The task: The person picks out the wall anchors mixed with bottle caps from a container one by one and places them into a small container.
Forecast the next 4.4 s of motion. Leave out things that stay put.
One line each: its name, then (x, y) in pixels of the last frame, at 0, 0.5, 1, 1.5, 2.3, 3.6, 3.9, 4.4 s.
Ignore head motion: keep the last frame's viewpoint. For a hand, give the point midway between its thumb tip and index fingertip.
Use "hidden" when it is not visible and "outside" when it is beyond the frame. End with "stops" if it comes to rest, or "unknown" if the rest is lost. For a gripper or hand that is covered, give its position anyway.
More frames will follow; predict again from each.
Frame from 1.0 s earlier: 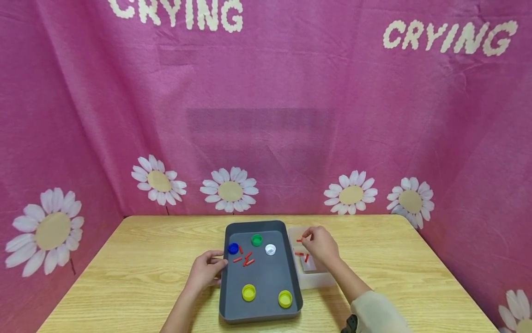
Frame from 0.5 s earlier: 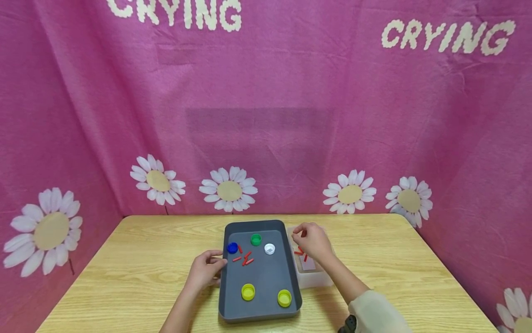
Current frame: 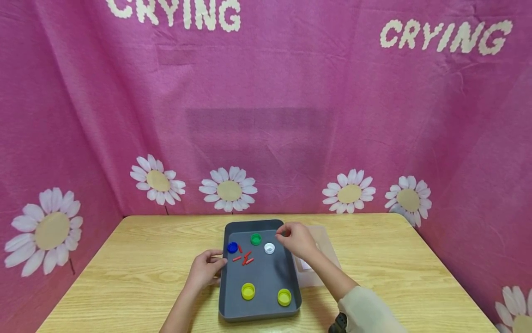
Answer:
red wall anchor: (249, 262) (249, 262) (249, 262) (249, 262) (248, 262) (249, 258) (251, 254) (260, 244)
right hand: (280, 233) (267, 239) (259, 249) (257, 256) (256, 256) (256, 255) (258, 252) (267, 242)

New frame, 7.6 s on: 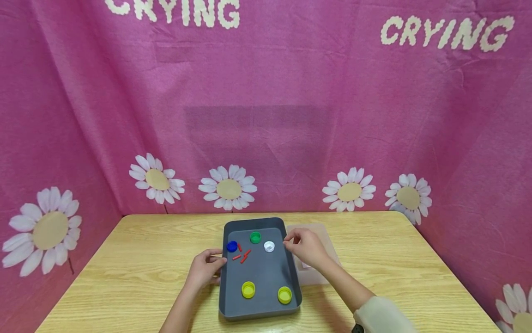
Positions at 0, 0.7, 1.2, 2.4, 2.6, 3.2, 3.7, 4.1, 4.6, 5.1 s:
red wall anchor: (244, 259) (244, 259) (244, 259) (244, 259) (243, 259) (245, 263) (246, 262) (248, 261) (248, 256) (253, 252)
right hand: (288, 240) (265, 247) (255, 256) (249, 255) (249, 255) (249, 256) (252, 258) (254, 256) (255, 254) (259, 249)

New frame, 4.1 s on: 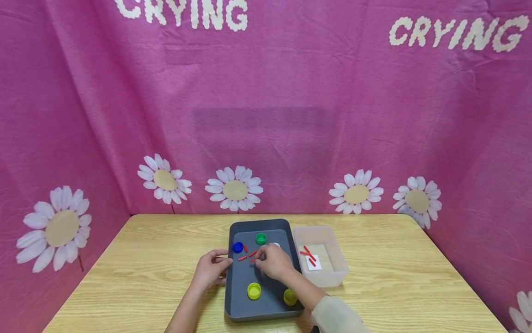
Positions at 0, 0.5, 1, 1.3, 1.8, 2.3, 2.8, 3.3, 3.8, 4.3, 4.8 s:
red wall anchor: (254, 262) (254, 258) (258, 253) (266, 251) (279, 245) (295, 242) (310, 238) (313, 235) (311, 235) (312, 233) (321, 246)
right hand: (260, 258) (261, 255) (265, 251) (271, 248) (285, 243) (300, 241) (315, 238) (318, 235) (316, 234) (318, 233) (318, 229)

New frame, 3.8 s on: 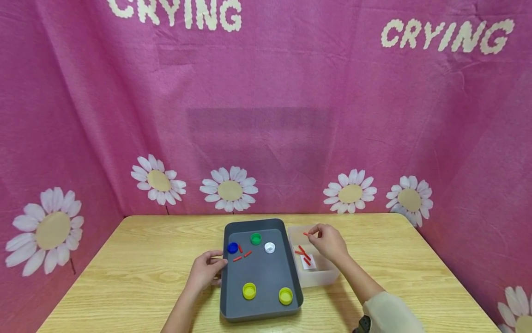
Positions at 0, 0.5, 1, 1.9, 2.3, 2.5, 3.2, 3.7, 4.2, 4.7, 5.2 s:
red wall anchor: (306, 234) (307, 233) (315, 245) stops
right hand: (311, 233) (312, 232) (313, 229) (288, 229) (278, 232) (272, 234) (257, 245) (253, 251) (253, 249) (251, 250) (252, 254)

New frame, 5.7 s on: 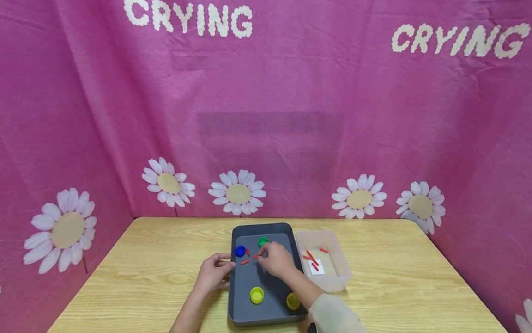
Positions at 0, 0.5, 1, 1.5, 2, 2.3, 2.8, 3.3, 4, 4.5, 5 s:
red wall anchor: (256, 256) (260, 253) (267, 254) (276, 248) (288, 246) (300, 246) (313, 244) (323, 244) (322, 244) (322, 246) (322, 264)
right hand: (261, 255) (266, 252) (274, 251) (281, 248) (294, 245) (304, 244) (318, 243) (326, 243) stops

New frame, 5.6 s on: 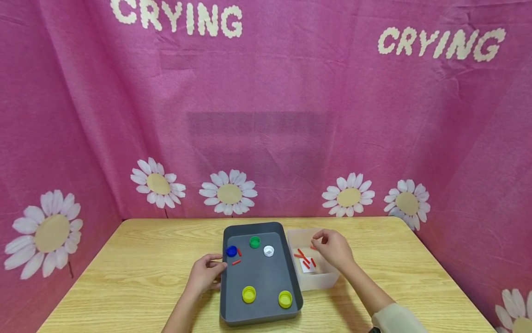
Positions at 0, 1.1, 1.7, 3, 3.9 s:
right hand: (314, 238) (273, 240) (257, 250) (245, 257) (241, 260)

